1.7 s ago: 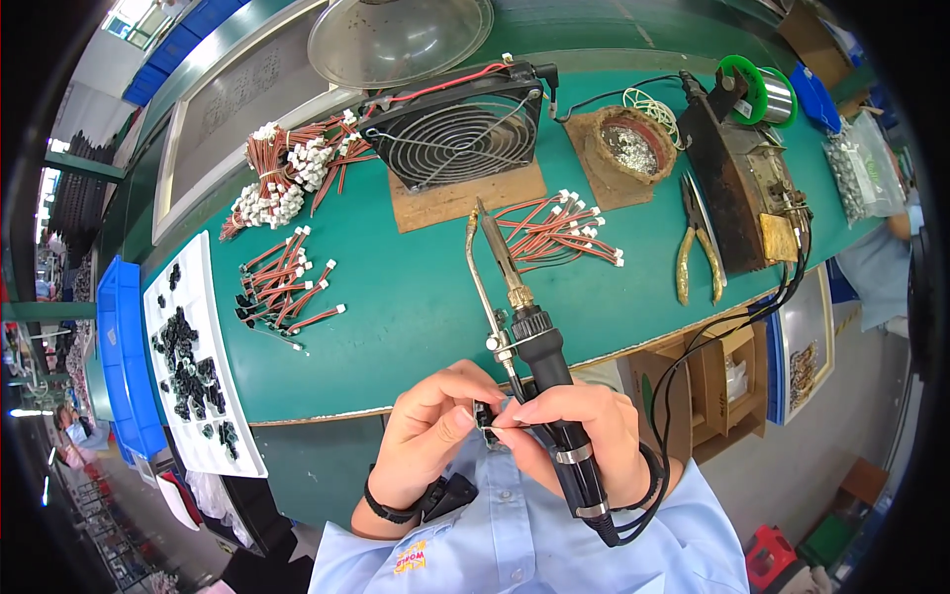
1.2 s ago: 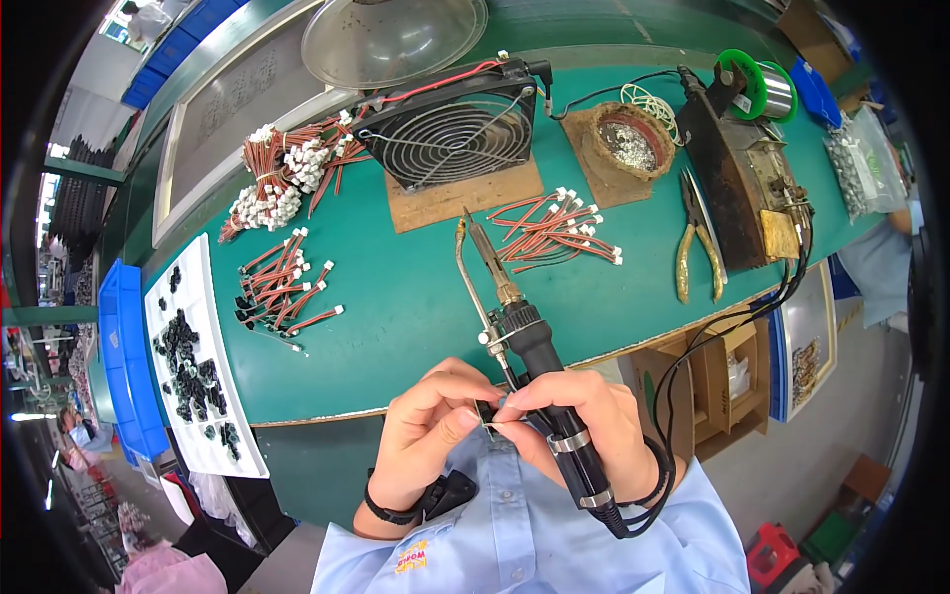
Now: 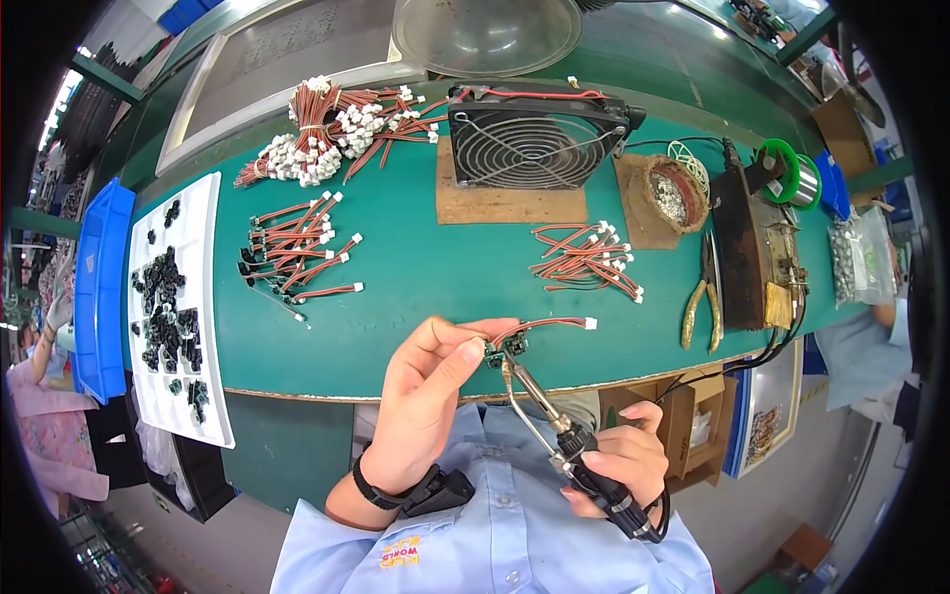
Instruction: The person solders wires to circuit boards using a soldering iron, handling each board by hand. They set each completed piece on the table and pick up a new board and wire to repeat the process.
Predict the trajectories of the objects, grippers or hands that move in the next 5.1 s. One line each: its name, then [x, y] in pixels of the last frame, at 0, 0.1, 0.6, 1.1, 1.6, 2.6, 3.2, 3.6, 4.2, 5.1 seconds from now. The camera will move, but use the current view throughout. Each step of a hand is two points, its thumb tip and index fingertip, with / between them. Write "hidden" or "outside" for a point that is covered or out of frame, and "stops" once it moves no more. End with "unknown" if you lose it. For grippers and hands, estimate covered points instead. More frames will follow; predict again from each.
black soldering iron with solder feed tube: [577, 445] [574, 446] [572, 443] [573, 439] [571, 442] [620, 418] [598, 415] [579, 409] [577, 409] [657, 301]
small green circuit board: [506, 347] [506, 350] [503, 353] [505, 354] [502, 354] [498, 354] [492, 328] [505, 313] [506, 311] [421, 319]
red and black wire with white connector: [546, 321] [546, 325] [543, 327] [545, 328] [541, 329] [535, 327] [536, 300] [553, 288] [551, 288] [465, 284]
left hand: [475, 346]/[484, 351] [477, 348]/[482, 353] [474, 350]/[483, 357] [478, 351]/[486, 357] [477, 354]/[482, 359] [468, 347]/[474, 354] [468, 314]/[476, 324] [491, 301]/[499, 309] [494, 303]/[499, 310] [389, 319]/[396, 326]
right hand: [556, 491]/[584, 452] [553, 491]/[579, 453] [555, 482]/[574, 455] [556, 487]/[579, 449] [548, 487]/[575, 452] [591, 467]/[630, 423] [583, 457]/[610, 421] [566, 455]/[589, 414] [563, 457]/[588, 415] [614, 318]/[635, 301]

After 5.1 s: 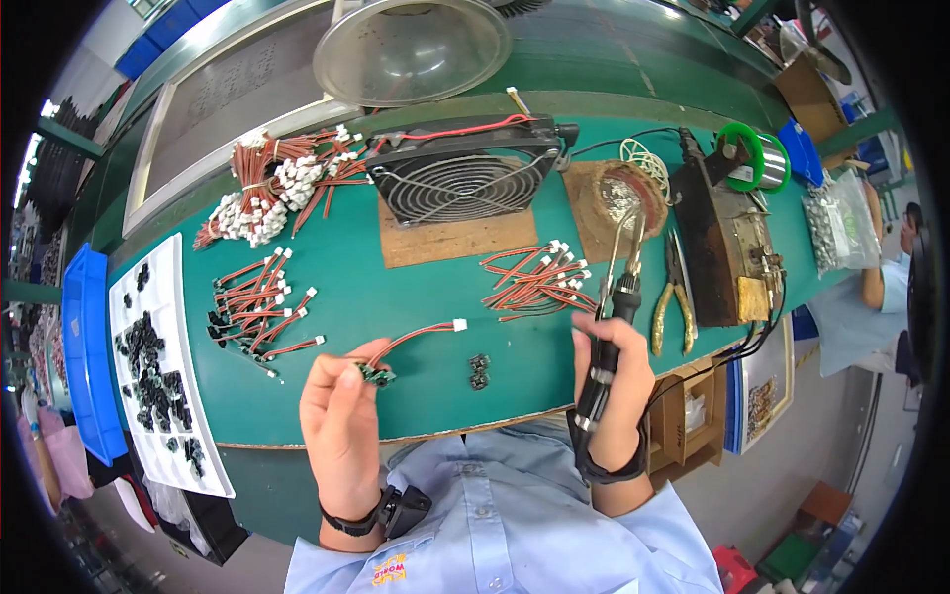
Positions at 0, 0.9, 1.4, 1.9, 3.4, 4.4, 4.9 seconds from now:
black soldering iron with solder feed tube: [620, 315] [572, 359] [651, 382] [672, 413] [608, 371] [558, 378] [586, 349]
small green circuit board: [377, 373] [353, 393] [371, 359] [371, 359] [371, 359] [371, 359] [370, 368]
red and black wire with white connector: [416, 333] [375, 342] [408, 343] stops
red and black wire with white connector: hidden hidden hidden hidden [515, 427] [505, 433] [541, 396]
left hand: [349, 374]/[358, 379] [330, 395]/[333, 391] [355, 375]/[352, 360] [482, 395]/[484, 386] [472, 442]/[464, 424] [482, 447]/[483, 437] [379, 368]/[360, 350]
right hand: [578, 336]/[595, 320] [542, 395]/[555, 395] [607, 407]/[629, 408] [614, 449]/[643, 448] [544, 435]/[589, 414] [517, 436]/[541, 424] [537, 402]/[576, 382]

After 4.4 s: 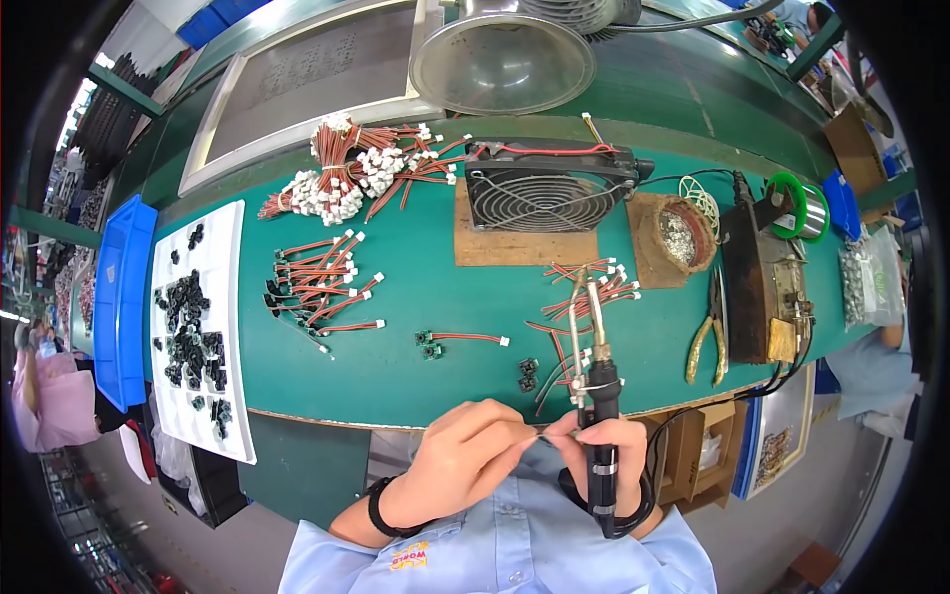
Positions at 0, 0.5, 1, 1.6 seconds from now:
black soldering iron with solder feed tube: [603, 389] [632, 366] [647, 375] [578, 380]
small green circuit board: [430, 345] [428, 356] [503, 402] [513, 429]
red and black wire with white connector: [468, 336] [473, 333] [554, 387] [538, 417]
red and black wire with white connector: [546, 435] [586, 404] [585, 434] [539, 452]
left hand: [521, 445]/[525, 436] [433, 358]/[419, 337] [492, 409]/[491, 381] [498, 414]/[513, 403]
right hand: [556, 440]/[582, 429] [579, 410]/[620, 394] [576, 433]/[627, 417] [524, 451]/[567, 434]

